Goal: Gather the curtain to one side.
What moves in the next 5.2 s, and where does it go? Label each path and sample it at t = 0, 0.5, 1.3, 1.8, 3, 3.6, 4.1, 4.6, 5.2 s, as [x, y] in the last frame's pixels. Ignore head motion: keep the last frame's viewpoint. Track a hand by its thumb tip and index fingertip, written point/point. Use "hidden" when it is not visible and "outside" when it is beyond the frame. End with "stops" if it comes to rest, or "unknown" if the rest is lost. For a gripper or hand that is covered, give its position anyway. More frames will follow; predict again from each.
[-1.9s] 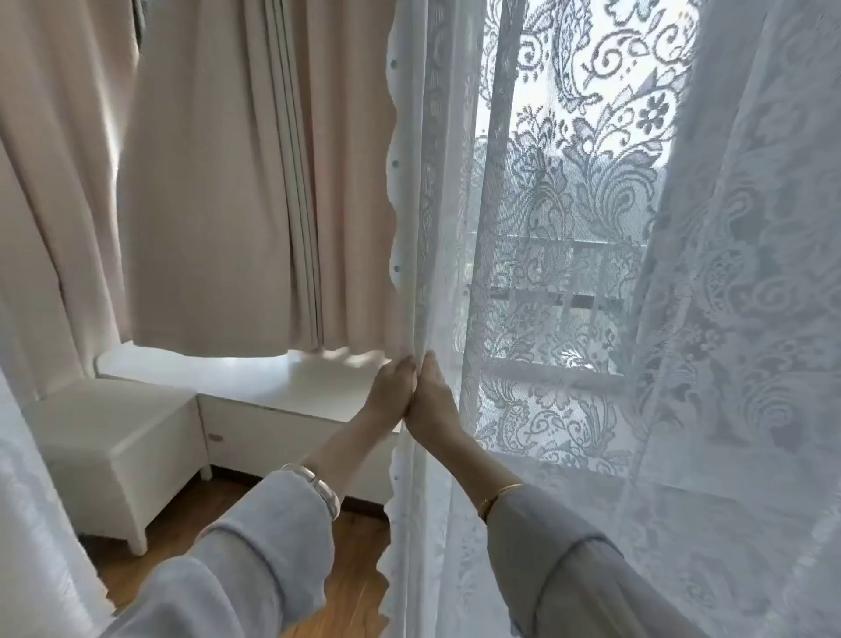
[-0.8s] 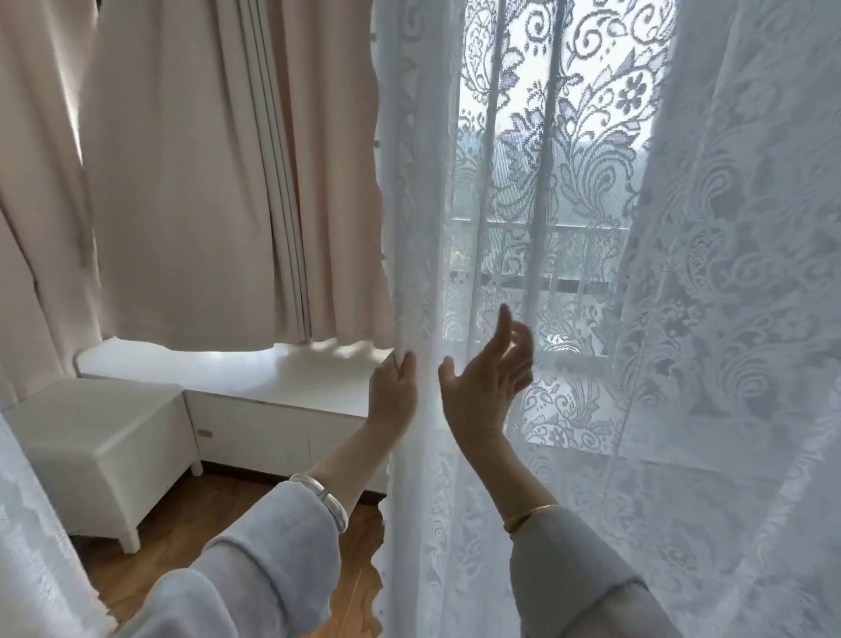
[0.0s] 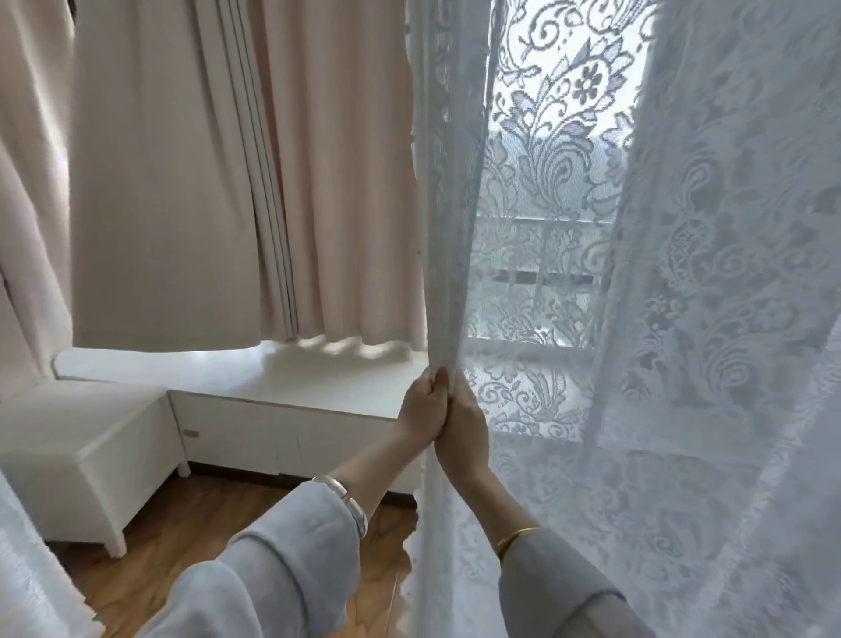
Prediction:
white lace curtain: [611, 316] [616, 316] [671, 343] [745, 331] [806, 343] outside outside outside outside
left hand: [443, 367]/[457, 375] [452, 363]/[462, 359] [462, 370]/[472, 379] [524, 372]/[534, 392] [600, 410]/[599, 419] [632, 409]/[622, 414] [681, 411]/[676, 403] [687, 408]/[697, 402] [761, 425]/[723, 401]
right hand: [441, 389]/[449, 370] [439, 392]/[453, 362] [497, 421]/[506, 379] [575, 396]/[599, 376] [584, 449]/[573, 441] [734, 456]/[820, 414] [694, 435]/[782, 418] [674, 442]/[694, 412] [702, 440]/[694, 415]

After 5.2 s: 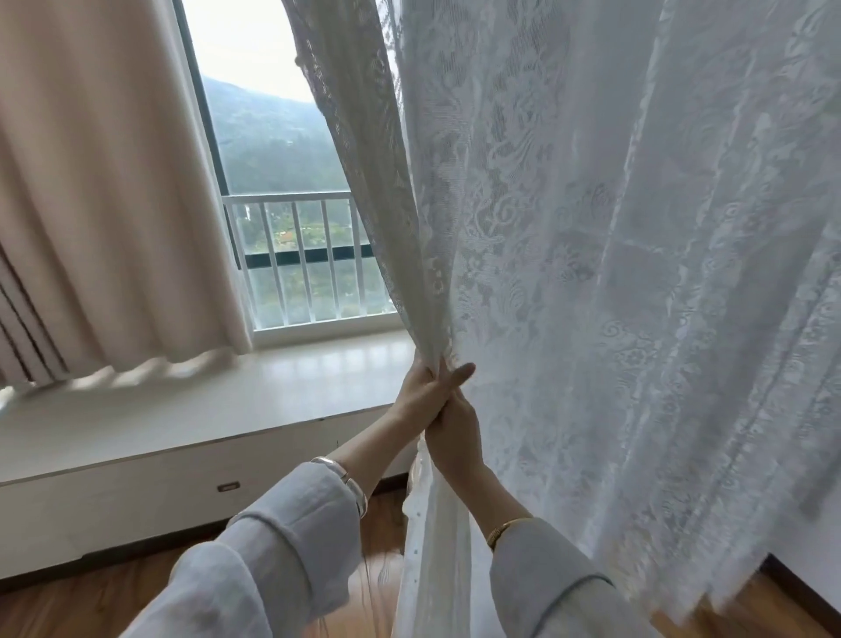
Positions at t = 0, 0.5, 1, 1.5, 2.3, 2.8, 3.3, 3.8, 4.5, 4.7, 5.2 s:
white lace curtain: [585, 289] [610, 272] [665, 255] [680, 255] [687, 252] [701, 251] [733, 238] [821, 234] [819, 238] [811, 239] [798, 236]
left hand: [468, 356]/[451, 341] [456, 337]/[449, 333] [521, 328]/[510, 321] [556, 346]/[562, 355] [582, 341]/[591, 357] [582, 330]/[590, 354] [601, 321]/[615, 347] [690, 316]/[706, 345] [729, 327]/[747, 353] [716, 332]/[733, 363] [713, 323]/[707, 336]
right hand: [436, 382]/[432, 360] [531, 390]/[547, 351] [569, 354]/[610, 330] [589, 359]/[579, 371] [558, 374]/[559, 360] [560, 373]/[564, 340] [630, 360]/[613, 327] [755, 347]/[756, 326] [727, 365]/[732, 330] [721, 362]/[727, 330] [714, 348]/[691, 330]

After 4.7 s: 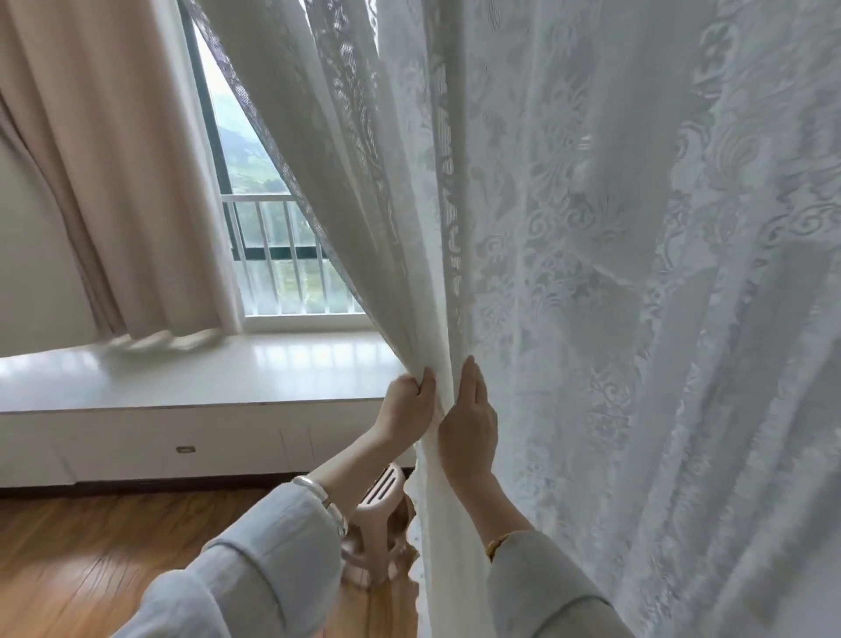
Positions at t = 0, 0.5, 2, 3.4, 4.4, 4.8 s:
white lace curtain: [559, 270] [538, 265] [635, 252] [618, 249] [621, 255] [624, 249]
left hand: [425, 365]/[432, 401] [417, 354]/[436, 369] [542, 351]/[554, 364] [519, 346]/[521, 352] [526, 342]/[532, 362] [566, 342]/[560, 352]
right hand: [445, 400]/[466, 365] [406, 382]/[420, 360] [541, 378]/[549, 345] [506, 385]/[505, 348] [576, 367]/[584, 336] [551, 369]/[543, 355]

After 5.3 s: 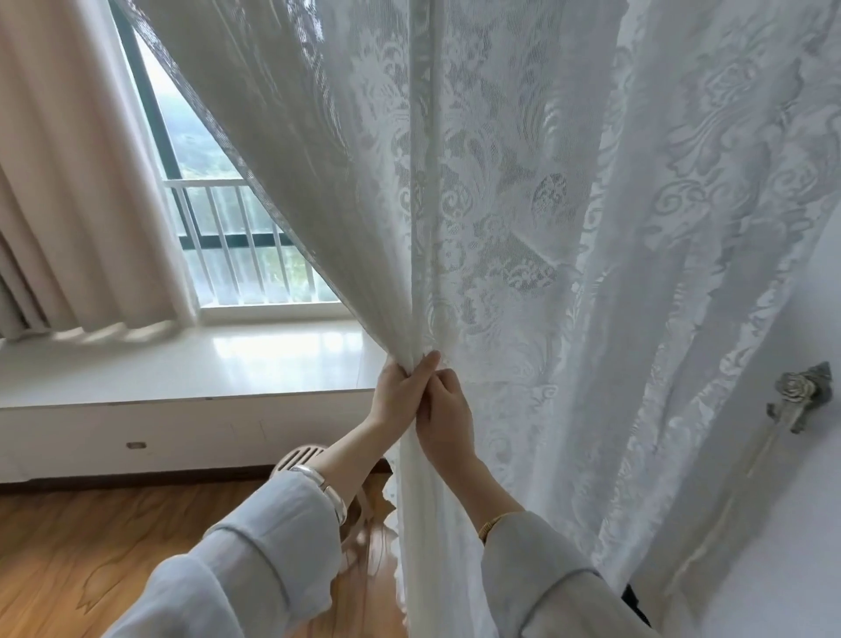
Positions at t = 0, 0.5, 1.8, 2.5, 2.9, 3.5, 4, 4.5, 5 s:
white lace curtain: [499, 237] [505, 240] [591, 221] [604, 221] [608, 227] [612, 215] [624, 215] [614, 218] [669, 208]
left hand: [435, 353]/[431, 363] [419, 351]/[423, 363] [600, 349]/[586, 338] [556, 342]/[547, 331] [556, 345]/[541, 337] [580, 349]/[590, 349] [602, 340]/[582, 328] [589, 333]/[569, 301] [679, 327]/[670, 293]
right hand: [421, 386]/[416, 379] [465, 394]/[477, 348] [551, 365]/[554, 346] [644, 357]/[715, 324] [631, 363]/[628, 361] [600, 363]/[593, 335] [606, 369]/[577, 350] [664, 356]/[720, 326] [696, 344]/[704, 337]

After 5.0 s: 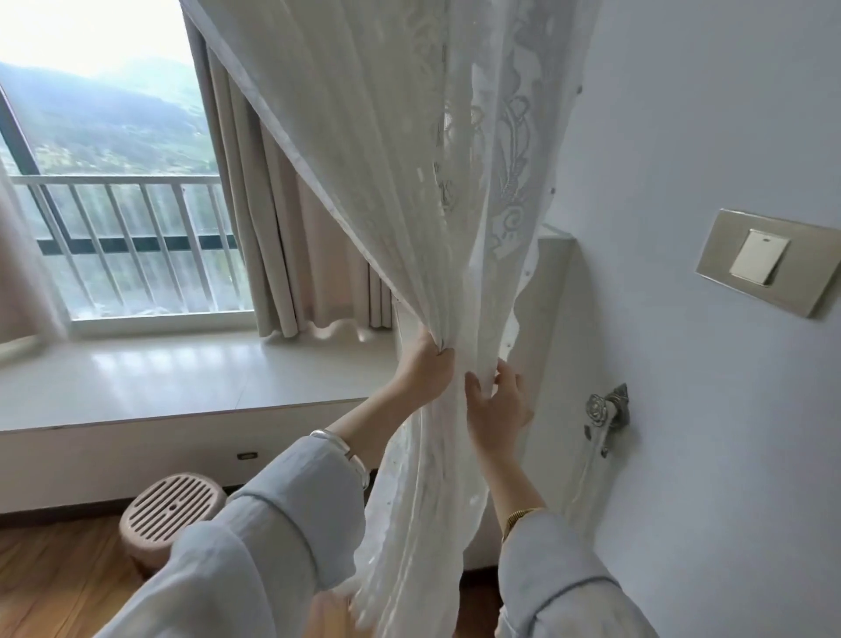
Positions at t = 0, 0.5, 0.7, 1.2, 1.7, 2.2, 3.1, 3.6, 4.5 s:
white lace curtain: [434, 224] [422, 226] [414, 228] [387, 228] [376, 225] [372, 229] [533, 219] [466, 242] [439, 276]
left hand: [438, 357]/[444, 317] [433, 369]/[457, 354] [449, 353]/[462, 330] [466, 363]/[437, 336] [423, 355]/[420, 334] [343, 299]/[329, 272] [522, 277]/[534, 270] [453, 327]/[485, 297] [497, 427]/[468, 389]
right hand: [468, 373]/[486, 363] [452, 380]/[458, 352] [443, 374]/[455, 339] [406, 368]/[414, 357] [392, 376]/[415, 348] [421, 390]/[423, 365] [487, 387]/[481, 379] [475, 405]/[479, 368] [476, 436]/[477, 419]

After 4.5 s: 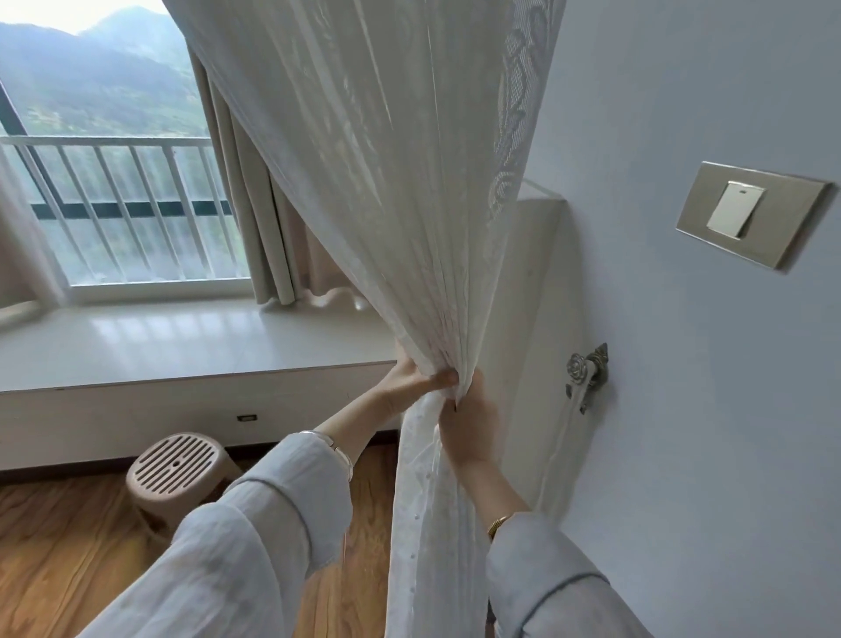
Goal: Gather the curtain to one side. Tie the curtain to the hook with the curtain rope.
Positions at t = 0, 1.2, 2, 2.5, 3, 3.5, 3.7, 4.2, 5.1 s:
white lace curtain: [420, 230] [396, 240] [382, 237] [399, 237] [442, 229] [433, 224] [428, 221] [414, 222] [414, 225]
white fabric curtain tieback: [556, 454] [556, 454] [556, 454] [556, 454] [548, 497] [548, 489] [549, 485] [527, 449] [515, 505]
left hand: [470, 375]/[450, 344] [455, 418]/[458, 399] [465, 427]/[448, 405] [468, 405]/[465, 398] [489, 389]/[486, 380] [482, 385]/[476, 376] [480, 385]/[473, 377] [473, 389]/[466, 380] [477, 405]/[480, 396]
right hand: [454, 386]/[456, 372] [429, 445]/[429, 392] [513, 476]/[508, 436] [429, 471]/[433, 431] [573, 393]/[593, 388] [583, 368]/[596, 378] [590, 356]/[587, 359] [543, 330]/[535, 335] [487, 391]/[485, 394]

